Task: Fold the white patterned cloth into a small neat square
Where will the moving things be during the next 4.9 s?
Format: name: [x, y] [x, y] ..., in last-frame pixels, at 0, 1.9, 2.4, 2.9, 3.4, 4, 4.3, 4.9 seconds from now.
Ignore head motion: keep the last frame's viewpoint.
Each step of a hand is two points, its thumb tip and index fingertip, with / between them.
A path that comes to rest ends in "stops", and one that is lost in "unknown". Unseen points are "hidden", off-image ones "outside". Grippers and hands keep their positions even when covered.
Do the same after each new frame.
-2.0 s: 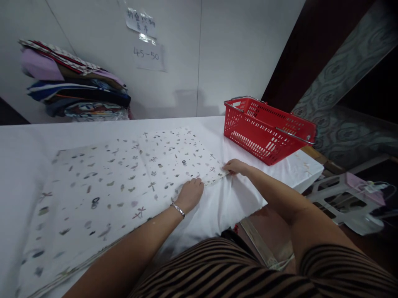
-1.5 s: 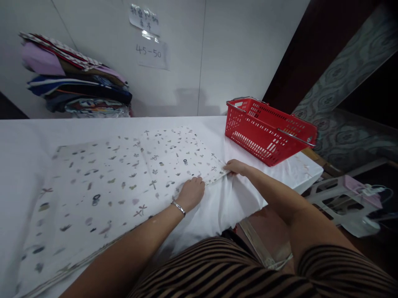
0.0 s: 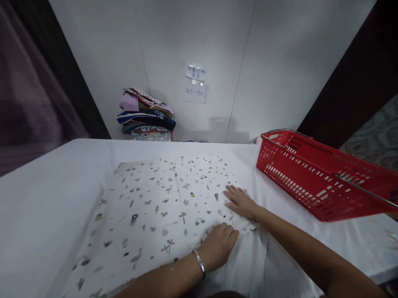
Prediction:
white patterned cloth: [171, 197] [171, 196] [172, 197] [173, 196] [177, 203] [177, 203] [177, 203] [181, 205]
right hand: [226, 203]/[223, 190] [182, 166]/[184, 159] [200, 161]/[204, 156] [210, 164]/[214, 159] [209, 183]/[210, 174] [220, 211]/[217, 199] [212, 213]/[210, 199] outside/[100, 295]

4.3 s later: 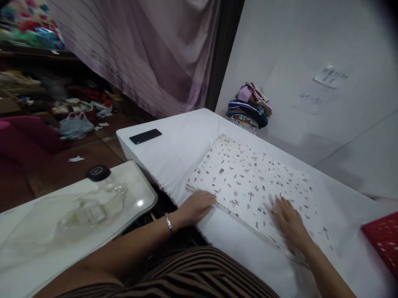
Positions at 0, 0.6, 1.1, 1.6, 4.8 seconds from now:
left hand: [212, 206]/[217, 204] [191, 179]/[192, 181] [204, 156]/[206, 158] [208, 152]/[207, 153] [217, 136]/[215, 140]
right hand: [273, 210]/[274, 199] [202, 202]/[199, 188] [202, 204]/[197, 190] [201, 207]/[195, 190] [197, 198]/[194, 192]

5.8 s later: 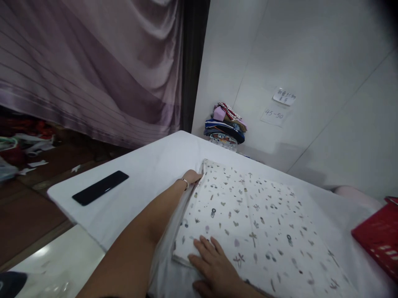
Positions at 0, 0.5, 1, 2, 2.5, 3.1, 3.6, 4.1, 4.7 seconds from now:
white patterned cloth: [244, 212] [244, 213] [243, 213] [243, 212] [244, 213] [248, 220] [249, 223] [251, 226] [250, 228]
left hand: [200, 176]/[197, 182] [197, 176]/[195, 178] [199, 171]/[198, 172] [195, 179]/[195, 180] [189, 191]/[189, 192] [185, 221]/[184, 224] [182, 234]/[180, 239] [174, 251]/[177, 251] [180, 263]/[174, 272]
right hand: [195, 292]/[188, 259] [194, 293]/[188, 258] [195, 272]/[187, 260] [194, 292]/[187, 256] [195, 289]/[189, 257] [197, 286]/[190, 257] [199, 284]/[191, 257] [199, 283]/[191, 258] [185, 270]/[184, 258]

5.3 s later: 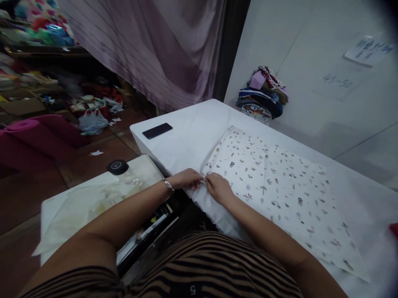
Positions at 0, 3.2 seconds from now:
left hand: [204, 179]/[199, 185] [198, 175]/[193, 180]
right hand: [207, 182]/[205, 182] [354, 265]/[368, 279]

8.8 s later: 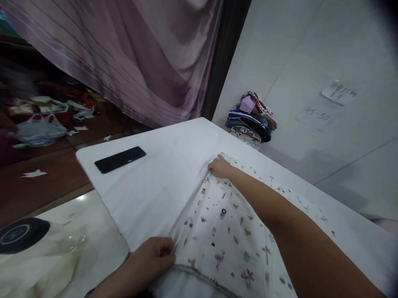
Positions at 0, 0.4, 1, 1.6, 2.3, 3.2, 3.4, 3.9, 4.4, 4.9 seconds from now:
white patterned cloth: [258, 222] [258, 222] [258, 222] [260, 223] [264, 233] [266, 235] [263, 230] [261, 226] stops
left hand: [171, 259]/[164, 263] [170, 260]/[164, 263] [172, 259]/[164, 263] [173, 259]/[166, 262] [185, 248]/[175, 258] unknown
right hand: [213, 171]/[209, 172] [214, 171]/[210, 174] [211, 168]/[208, 170] [211, 176]/[209, 174] [183, 255]/[181, 248] [200, 248]/[199, 246] [196, 252]/[196, 251] [191, 254]/[191, 250] [188, 256]/[186, 249] [180, 263]/[176, 250]

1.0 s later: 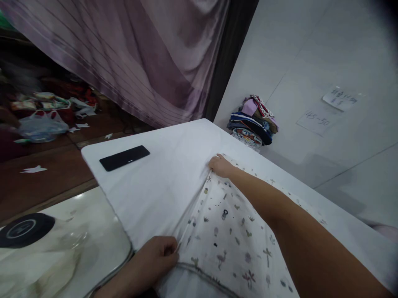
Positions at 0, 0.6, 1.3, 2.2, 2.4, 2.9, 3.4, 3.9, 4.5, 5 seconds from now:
white patterned cloth: [260, 223] [262, 224] [267, 234] [268, 237] [264, 232] [262, 228] [262, 228] [262, 228] [260, 227] [256, 220]
left hand: [175, 257]/[168, 261] [176, 258]/[169, 260] [189, 247]/[179, 256] unknown
right hand: [213, 169]/[210, 171] [213, 177]/[211, 175] [186, 254]/[184, 247] [203, 248]/[202, 246] [199, 252]/[199, 251] [194, 253]/[194, 249] [191, 255]/[189, 248] [183, 262]/[179, 249] [179, 261]/[180, 248] [267, 234]/[268, 218]

